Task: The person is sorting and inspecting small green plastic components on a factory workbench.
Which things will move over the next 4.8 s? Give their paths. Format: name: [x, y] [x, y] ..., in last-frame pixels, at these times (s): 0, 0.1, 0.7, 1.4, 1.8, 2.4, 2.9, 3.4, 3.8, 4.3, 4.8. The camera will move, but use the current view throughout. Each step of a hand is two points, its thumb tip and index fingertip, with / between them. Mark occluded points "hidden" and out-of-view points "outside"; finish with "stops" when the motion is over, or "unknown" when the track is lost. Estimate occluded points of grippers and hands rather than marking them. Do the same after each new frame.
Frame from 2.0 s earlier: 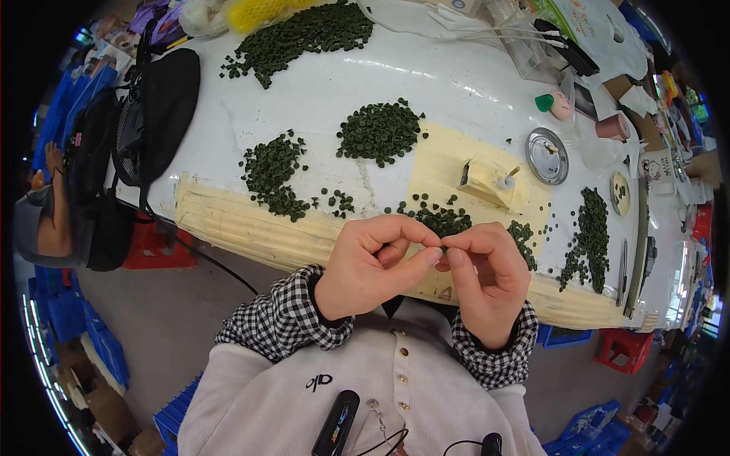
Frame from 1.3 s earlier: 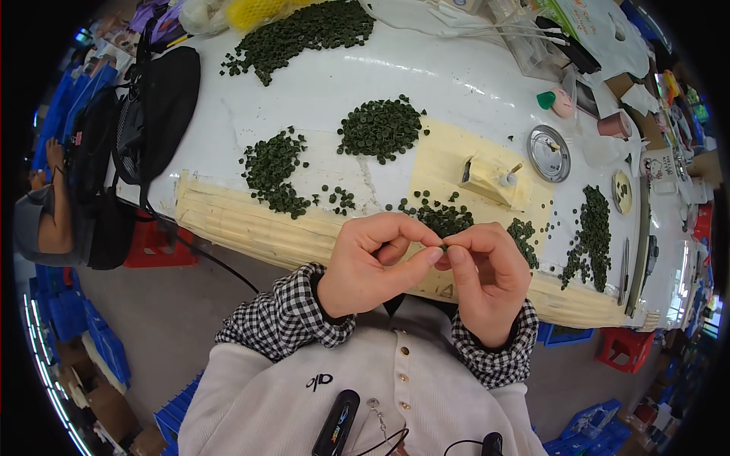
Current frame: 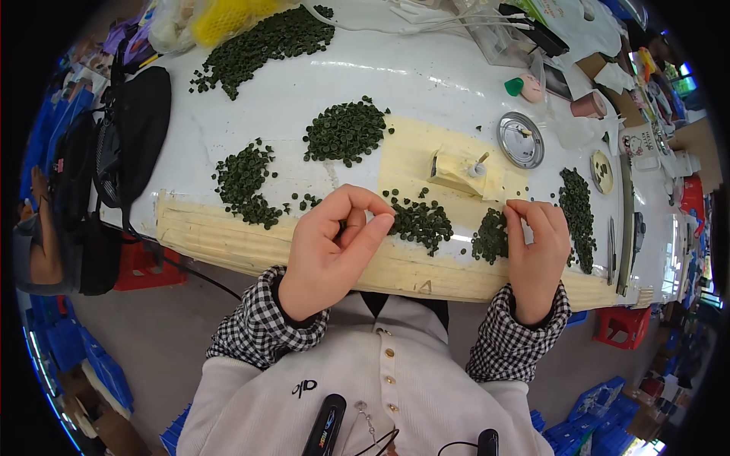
small green plastic component: hidden hidden hidden hidden hidden hidden hidden hidden hidden [474, 245] [437, 246]
left hand: [377, 222]/[380, 212] [354, 210]/[367, 198] [345, 212]/[366, 195] [352, 225]/[372, 212] [361, 225]/[382, 213] [356, 215]/[379, 210] [359, 218]/[396, 217] [350, 224]/[375, 219] [371, 231]/[394, 225] [395, 247]/[412, 238] [411, 251]/[425, 231]
right hand: [513, 212]/[520, 208] [507, 209]/[512, 205] [529, 224]/[520, 184] [525, 220]/[513, 177] [518, 255]/[507, 216] [516, 257]/[513, 219] [471, 254]/[476, 249] [471, 252]/[474, 243] [489, 252]/[486, 242] [478, 252]/[483, 246] [443, 255]/[443, 241]

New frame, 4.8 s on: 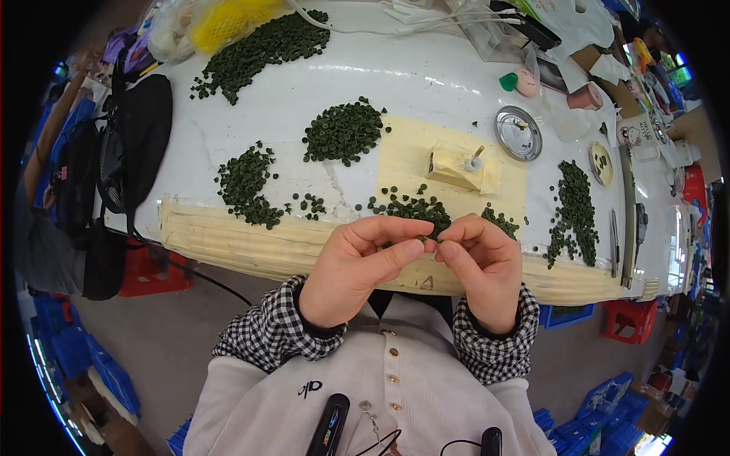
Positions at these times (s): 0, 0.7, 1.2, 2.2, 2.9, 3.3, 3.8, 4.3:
small green plastic component: [437, 241] [425, 237] [424, 241] [424, 253] [425, 247] [417, 246] [415, 236] [424, 248]
left hand: [410, 247]/[424, 226] [410, 243]/[422, 234] [409, 254]/[412, 236] [409, 250]/[421, 248] [411, 248]/[418, 249] [406, 245]/[414, 244] [405, 247]/[413, 236] [409, 256]/[414, 247]
right hand: [443, 249]/[442, 235] [434, 243]/[438, 234] [430, 249]/[433, 235] [428, 259]/[430, 241] [427, 255]/[436, 240] [427, 257]/[428, 234] [425, 254]/[426, 231] [428, 254]/[423, 236]

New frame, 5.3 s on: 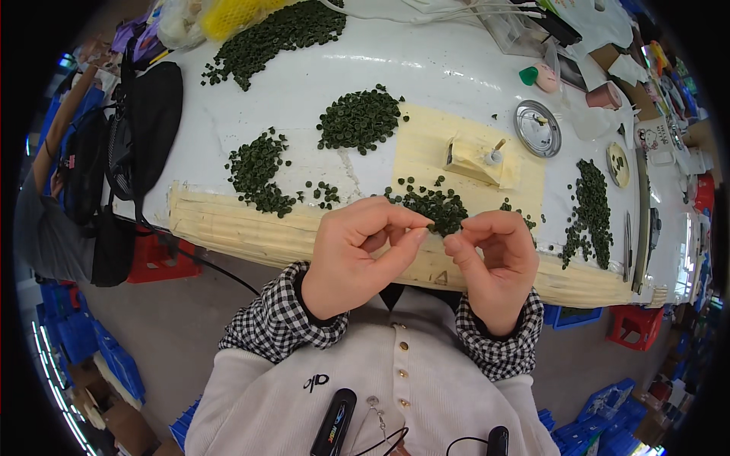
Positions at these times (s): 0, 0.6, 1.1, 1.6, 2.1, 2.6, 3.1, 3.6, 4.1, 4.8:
small green plastic component: hidden hidden hidden hidden [444, 236] [435, 236] [441, 254] [439, 239] [439, 241] hidden
left hand: [413, 236]/[418, 227] [365, 191]/[385, 170] [377, 193]/[411, 201] [396, 214]/[421, 204] [414, 227]/[434, 229] [417, 222]/[435, 233] [428, 239]/[439, 248] [426, 243]/[434, 241] [426, 247]/[432, 243] [404, 214]/[401, 205]
right hand: [450, 243]/[455, 227] [461, 236]/[466, 213] [465, 236]/[465, 224] [461, 243]/[467, 229] [448, 244]/[455, 230] [439, 245]/[444, 229] [439, 262]/[447, 248] [447, 250]/[449, 234] [446, 245]/[445, 231] [518, 232]/[526, 228]

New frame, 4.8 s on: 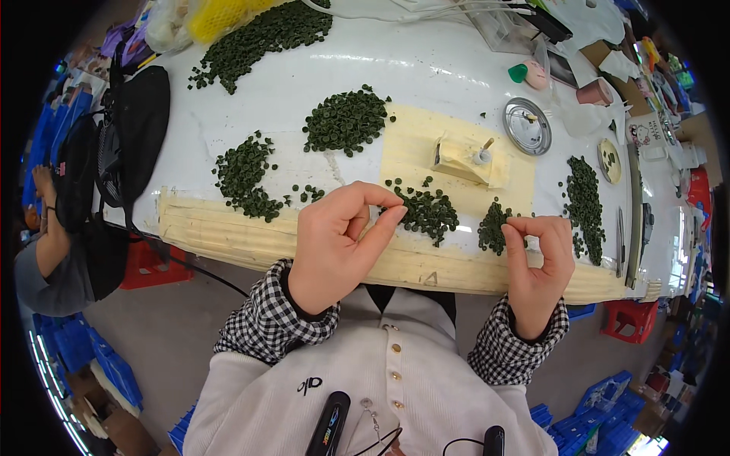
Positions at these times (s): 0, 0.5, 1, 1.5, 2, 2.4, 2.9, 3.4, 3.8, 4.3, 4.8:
small green plastic component: hidden hidden hidden [408, 223] [418, 230] [425, 235] [431, 231] [424, 229] [418, 227] [433, 240] [429, 238]
left hand: [393, 215]/[389, 207] [345, 194]/[364, 173] [353, 190]/[383, 185] [389, 211]/[414, 211] [408, 226]/[419, 224] [410, 226]/[417, 223] [416, 232]/[430, 222] [397, 217]/[410, 207] [401, 225]/[422, 213] [414, 247]/[418, 238] [413, 249]/[414, 234]
right hand: [508, 231]/[516, 227] [486, 237]/[495, 235] [494, 232]/[500, 228] [466, 242]/[469, 230] [430, 246]/[439, 233] [433, 241]/[440, 229] [440, 238]/[443, 226] [443, 248]/[444, 229] [444, 248]/[449, 230] [438, 246]/[444, 232] [433, 248]/[437, 231]

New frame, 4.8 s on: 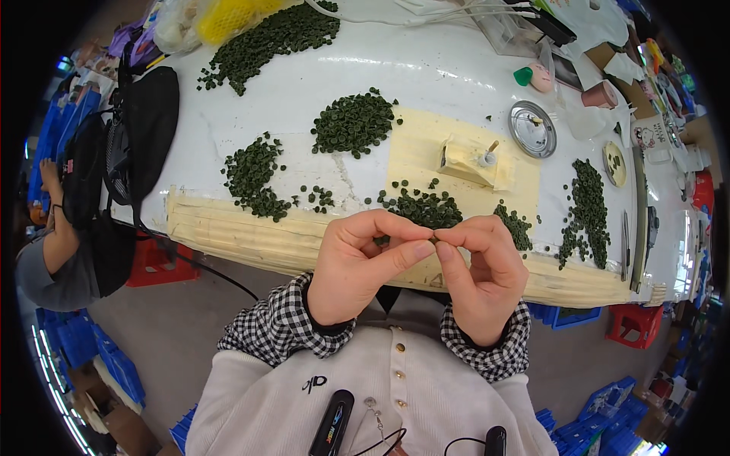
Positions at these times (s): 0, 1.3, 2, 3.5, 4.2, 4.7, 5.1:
small green plastic component: [435, 239] [438, 256] [438, 251] hidden hidden hidden hidden
left hand: [418, 250]/[419, 235] [421, 262]/[430, 258] [421, 256]/[430, 247] [361, 196]/[384, 185] [402, 225]/[416, 225] [403, 232]/[418, 228] [405, 236]/[423, 220]
right hand: [438, 249]/[443, 232] [447, 258]/[448, 249] [444, 256]/[445, 244] [509, 238]/[516, 237] [464, 250]/[467, 237] [462, 251]/[461, 235] [460, 251]/[458, 236]

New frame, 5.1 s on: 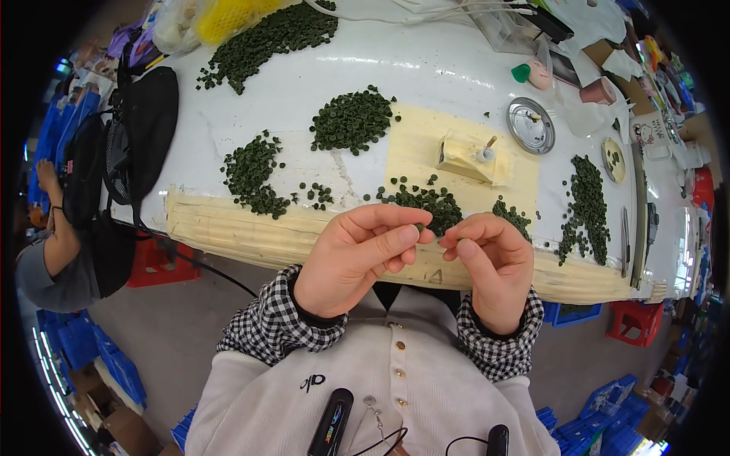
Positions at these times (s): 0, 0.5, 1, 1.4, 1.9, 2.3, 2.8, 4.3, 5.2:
small green plastic component: [419, 228] [433, 239] [428, 244] [435, 261] [432, 255] [428, 241] [435, 249] hidden hidden
left hand: [404, 231]/[422, 216] [416, 249]/[428, 231] [414, 252]/[424, 233] [420, 265]/[431, 256] [417, 259]/[424, 255] [417, 251]/[421, 243] [418, 258]/[422, 244] [341, 185]/[367, 175] [398, 223]/[415, 212]
right hand: [459, 246]/[457, 231] [438, 245]/[447, 234] [434, 256]/[438, 244] [437, 269]/[444, 256] [439, 257]/[439, 244] [438, 255]/[439, 242] [443, 253]/[442, 241] [487, 236]/[495, 229] [473, 247]/[477, 239]

